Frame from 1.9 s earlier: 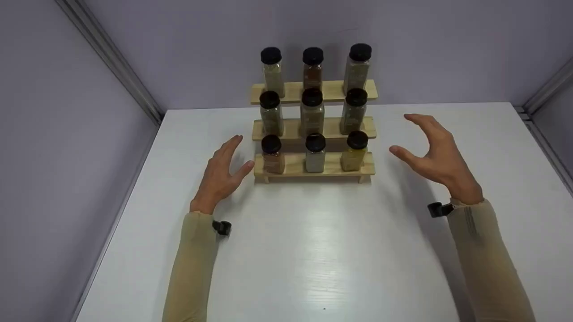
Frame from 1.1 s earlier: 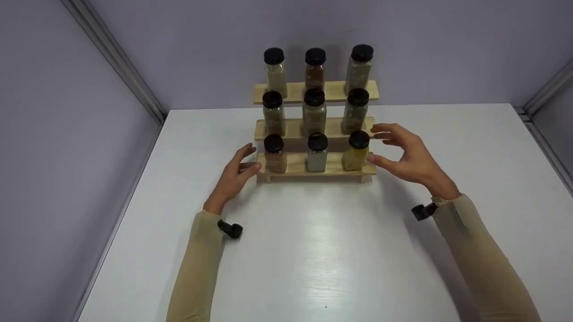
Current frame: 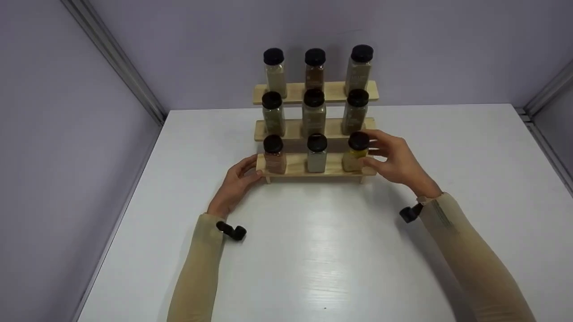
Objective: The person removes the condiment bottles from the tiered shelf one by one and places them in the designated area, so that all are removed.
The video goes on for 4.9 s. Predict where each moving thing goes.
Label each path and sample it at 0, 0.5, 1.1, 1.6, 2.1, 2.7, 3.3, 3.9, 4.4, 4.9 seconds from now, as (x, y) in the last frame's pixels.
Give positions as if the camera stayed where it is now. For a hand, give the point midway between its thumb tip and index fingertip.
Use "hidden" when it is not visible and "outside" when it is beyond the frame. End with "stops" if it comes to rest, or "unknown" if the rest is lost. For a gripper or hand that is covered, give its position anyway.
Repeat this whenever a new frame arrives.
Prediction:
yellow spice bottle with black cap: (355, 152) (356, 152) (372, 138) (384, 130) (394, 120) (401, 114) (403, 117) (402, 126) (400, 131) (399, 134)
right hand: (357, 146) (358, 146) (372, 134) (385, 125) (394, 116) (401, 110) (404, 113) (403, 122) (402, 125) (401, 129)

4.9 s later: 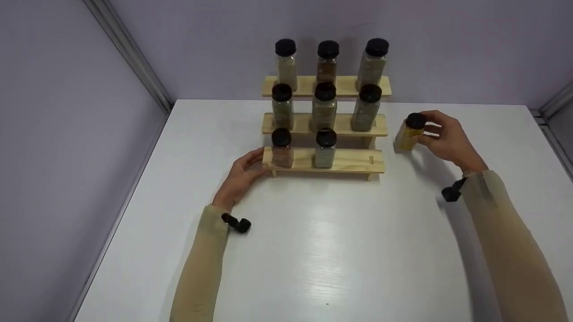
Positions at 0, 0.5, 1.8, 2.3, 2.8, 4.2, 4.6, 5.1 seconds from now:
right hand: (412, 127) (410, 130) (409, 117) (379, 127) (353, 137) (325, 143) (325, 144) (331, 147)

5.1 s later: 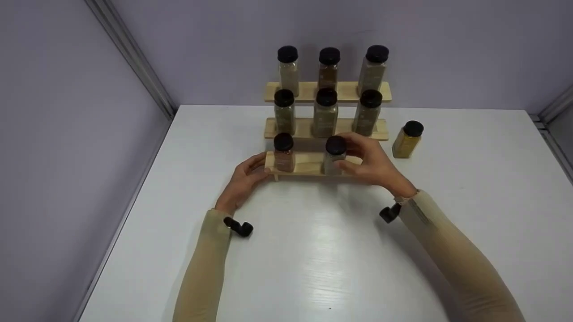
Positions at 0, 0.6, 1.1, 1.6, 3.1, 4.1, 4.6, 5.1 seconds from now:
white spice bottle with black cap: (334, 157) (351, 154) (369, 154) (391, 149) (445, 125) (442, 126) (435, 134) (428, 138)
right hand: (332, 151) (350, 149) (367, 148) (391, 144) (445, 121) (442, 122) (434, 128) (428, 133)

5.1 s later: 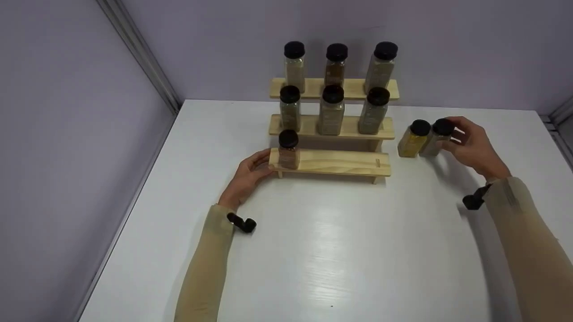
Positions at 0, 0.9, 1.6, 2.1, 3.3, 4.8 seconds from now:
right hand: (436, 132) (438, 133) (438, 118) (418, 119) (368, 126) (306, 141)

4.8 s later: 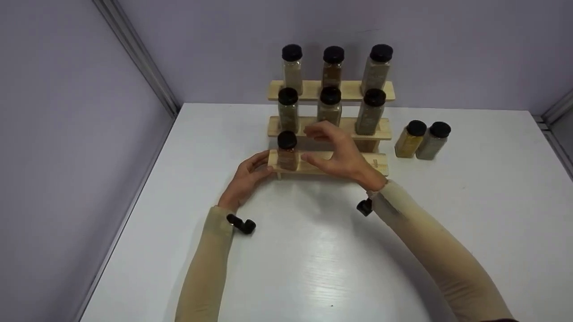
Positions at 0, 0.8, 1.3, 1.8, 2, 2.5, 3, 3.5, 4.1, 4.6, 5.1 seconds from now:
red spice bottle with black cap: (287, 151) (287, 151) (287, 151) (289, 152) (292, 151) (308, 150) (327, 150) (348, 149) (372, 144) (400, 135) (423, 125)
right hand: (304, 143) (287, 147) (285, 149) (284, 150) (289, 148) (305, 148) (325, 146) (346, 144) (370, 140) (396, 131) (422, 120)

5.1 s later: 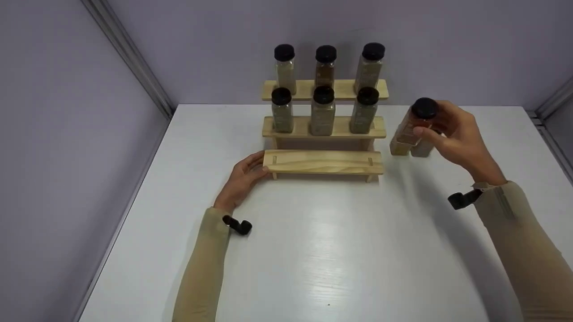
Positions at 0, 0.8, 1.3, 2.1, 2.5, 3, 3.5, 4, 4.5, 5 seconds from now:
red spice bottle with black cap: (416, 123) (457, 103) (471, 102) (466, 119) (456, 130) (450, 138) stops
right hand: (415, 118) (456, 98) (471, 98) (464, 113) (455, 125) (451, 131) (449, 135) (449, 133) (454, 126) (451, 108)

